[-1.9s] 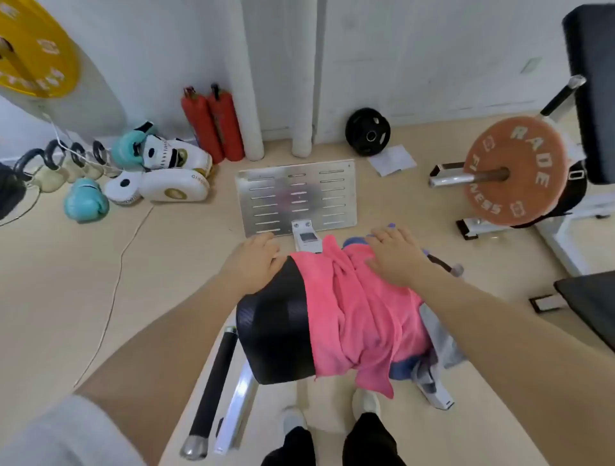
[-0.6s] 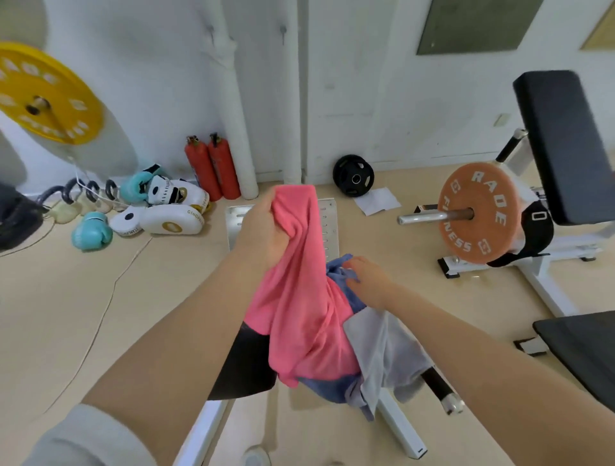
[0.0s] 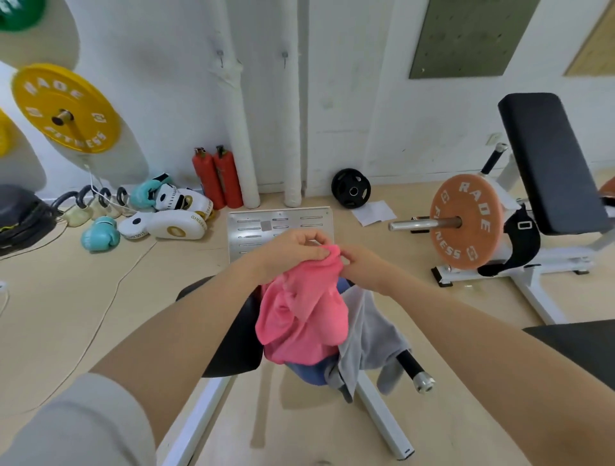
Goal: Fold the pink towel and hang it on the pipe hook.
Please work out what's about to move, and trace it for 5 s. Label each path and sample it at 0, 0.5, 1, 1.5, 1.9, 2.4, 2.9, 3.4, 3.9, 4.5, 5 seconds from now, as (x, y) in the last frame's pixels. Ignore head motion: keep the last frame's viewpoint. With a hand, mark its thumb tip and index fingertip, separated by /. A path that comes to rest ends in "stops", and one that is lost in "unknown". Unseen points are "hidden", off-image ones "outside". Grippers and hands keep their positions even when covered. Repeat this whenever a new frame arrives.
pink towel: (306, 300) (276, 292) (227, 378) (251, 357) (283, 348) (327, 301) (367, 292) (392, 296) (393, 289) (392, 281) (393, 283)
left hand: (329, 255)/(333, 252) (226, 277)/(230, 285) (215, 318)/(227, 322) (209, 262)/(216, 252) (294, 312)/(292, 309) (299, 258)/(304, 244) (357, 223)/(354, 230) (398, 234)/(385, 240) (401, 234)/(417, 225) (395, 211)/(404, 208) (402, 209)/(413, 210)
right hand: (339, 265)/(327, 266) (332, 225)/(318, 228) (222, 315)/(222, 312) (277, 316)/(271, 288) (297, 299)/(297, 291) (374, 244)/(359, 248) (419, 239)/(420, 249) (411, 236)/(401, 231) (417, 236)/(409, 211) (426, 221)/(418, 213) (413, 222)/(409, 228)

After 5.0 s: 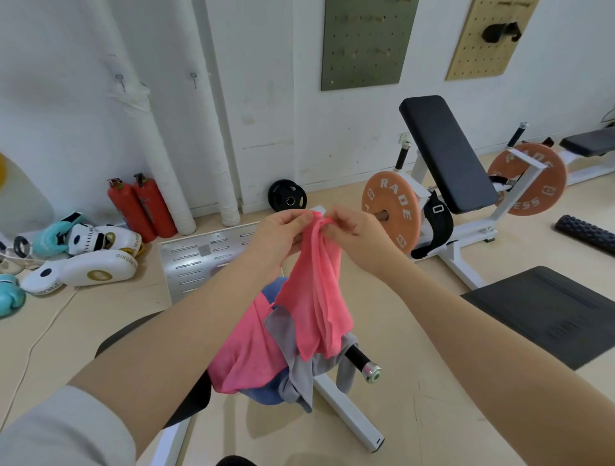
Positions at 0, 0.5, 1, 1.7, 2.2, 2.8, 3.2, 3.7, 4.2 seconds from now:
pink towel: (316, 286) (332, 288) (333, 279) (315, 270) (284, 293) (247, 270) (229, 271) (223, 272) (234, 267)
left hand: (312, 215)/(321, 215) (314, 206)/(333, 210) (312, 193)/(321, 200) (283, 197)/(293, 205) (287, 212)/(273, 233) (224, 230)/(229, 237) (214, 227)/(216, 233) (193, 228)/(188, 243) (169, 210)/(172, 209)
right hand: (321, 226)/(319, 232) (317, 218)/(340, 229) (340, 237)/(340, 239) (336, 245)/(337, 255) (295, 214)/(303, 219) (269, 248)/(267, 249) (309, 239)/(302, 236) (304, 225)/(294, 227) (300, 223)/(297, 231)

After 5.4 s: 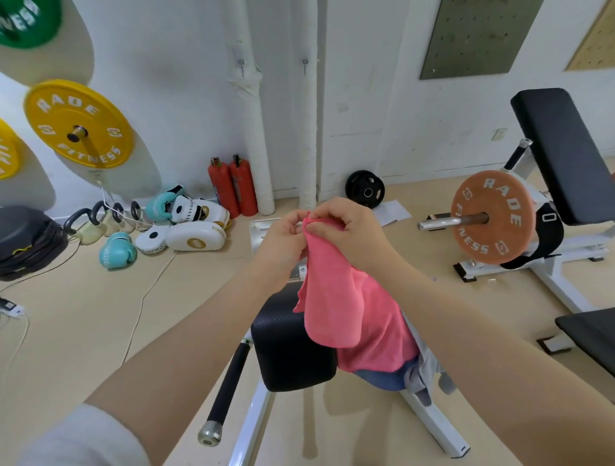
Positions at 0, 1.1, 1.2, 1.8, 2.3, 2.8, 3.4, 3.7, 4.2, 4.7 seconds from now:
pink towel: (331, 286) (283, 287) (291, 269) (312, 204) (306, 240) (297, 302) (299, 298) (301, 307) (299, 313) (302, 319)
left hand: (320, 230)/(325, 220) (271, 219)/(275, 217) (267, 213)/(273, 211) (292, 162)/(297, 158) (285, 244)/(289, 244) (281, 336)/(278, 327) (308, 320)/(305, 312) (295, 337)/(297, 338) (275, 284)/(284, 282) (282, 288)/(282, 286)
right hand: (306, 224)/(304, 221) (312, 251)/(344, 256) (323, 235)/(337, 241) (347, 165)/(345, 164) (339, 242)/(331, 243) (330, 334)/(326, 327) (327, 327)/(330, 328) (330, 351)/(333, 348) (310, 275)/(302, 280) (297, 280)/(291, 286)

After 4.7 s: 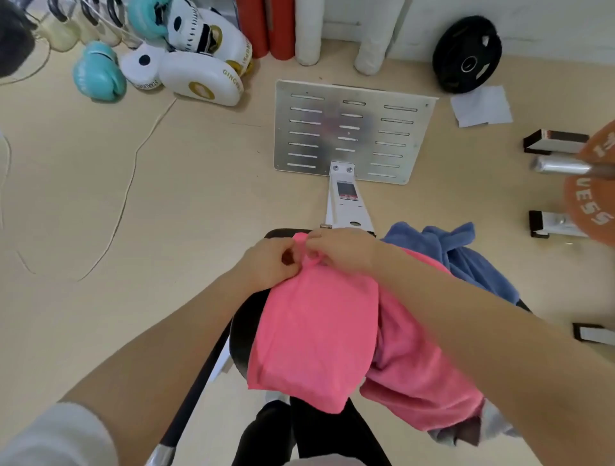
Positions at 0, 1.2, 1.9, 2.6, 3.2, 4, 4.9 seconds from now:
pink towel: (315, 327) (310, 332) (305, 341) (289, 401) (292, 358) (320, 320) (252, 330)
left hand: (297, 266)/(297, 264) (300, 346)/(281, 351) (257, 349)/(240, 337) (232, 399)/(271, 394) (257, 381)/(261, 366) (321, 305)/(333, 281) (259, 287)/(297, 256)
right hand: (324, 253)/(311, 257) (330, 311)/(342, 284) (333, 365)/(372, 347) (344, 454)/(314, 431) (341, 348)/(335, 339) (362, 289)/(355, 286) (279, 325)/(266, 307)

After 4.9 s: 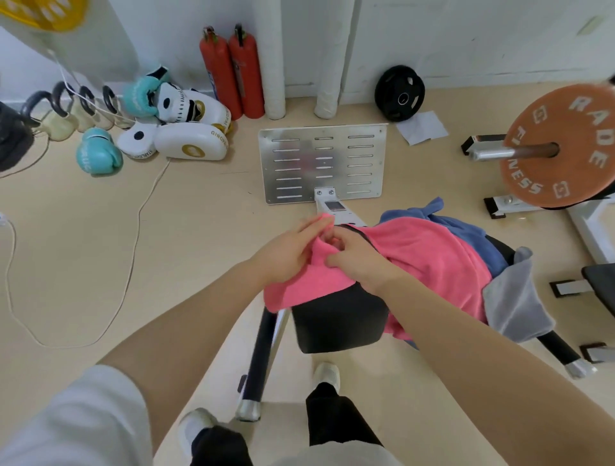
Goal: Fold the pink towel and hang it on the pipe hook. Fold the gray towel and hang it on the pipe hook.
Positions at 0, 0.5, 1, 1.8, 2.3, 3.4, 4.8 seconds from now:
pink towel: (309, 274) (56, 254) outside outside outside outside hidden
left hand: (308, 243)/(329, 217) (79, 222)/(79, 219) (0, 119)/(33, 100) outside outside outside (337, 147)/(340, 162)
right hand: (329, 263)/(318, 251) (113, 223)/(77, 213) (16, 129)/(9, 109) outside outside outside (352, 193)/(347, 198)

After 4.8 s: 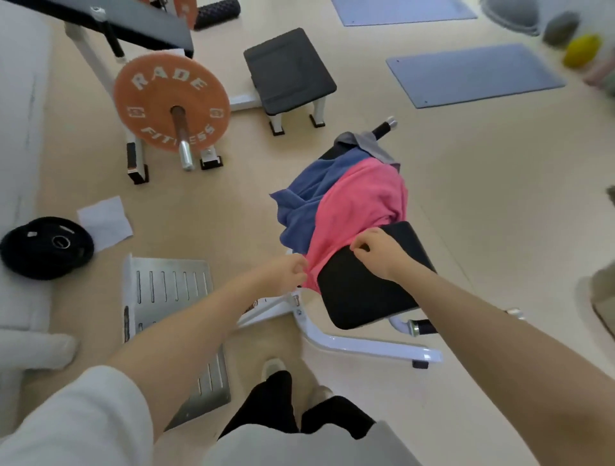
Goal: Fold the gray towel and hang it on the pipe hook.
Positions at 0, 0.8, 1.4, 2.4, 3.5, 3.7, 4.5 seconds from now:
gray towel: (367, 146) (367, 146) (398, 143) outside outside outside outside
left hand: (303, 271)/(309, 269) (377, 197)/(375, 169) (364, 195)/(363, 172) outside outside outside outside
right hand: (357, 249)/(355, 256) (382, 157)/(380, 147) (402, 150)/(410, 163) (299, 465)/outside outside outside outside

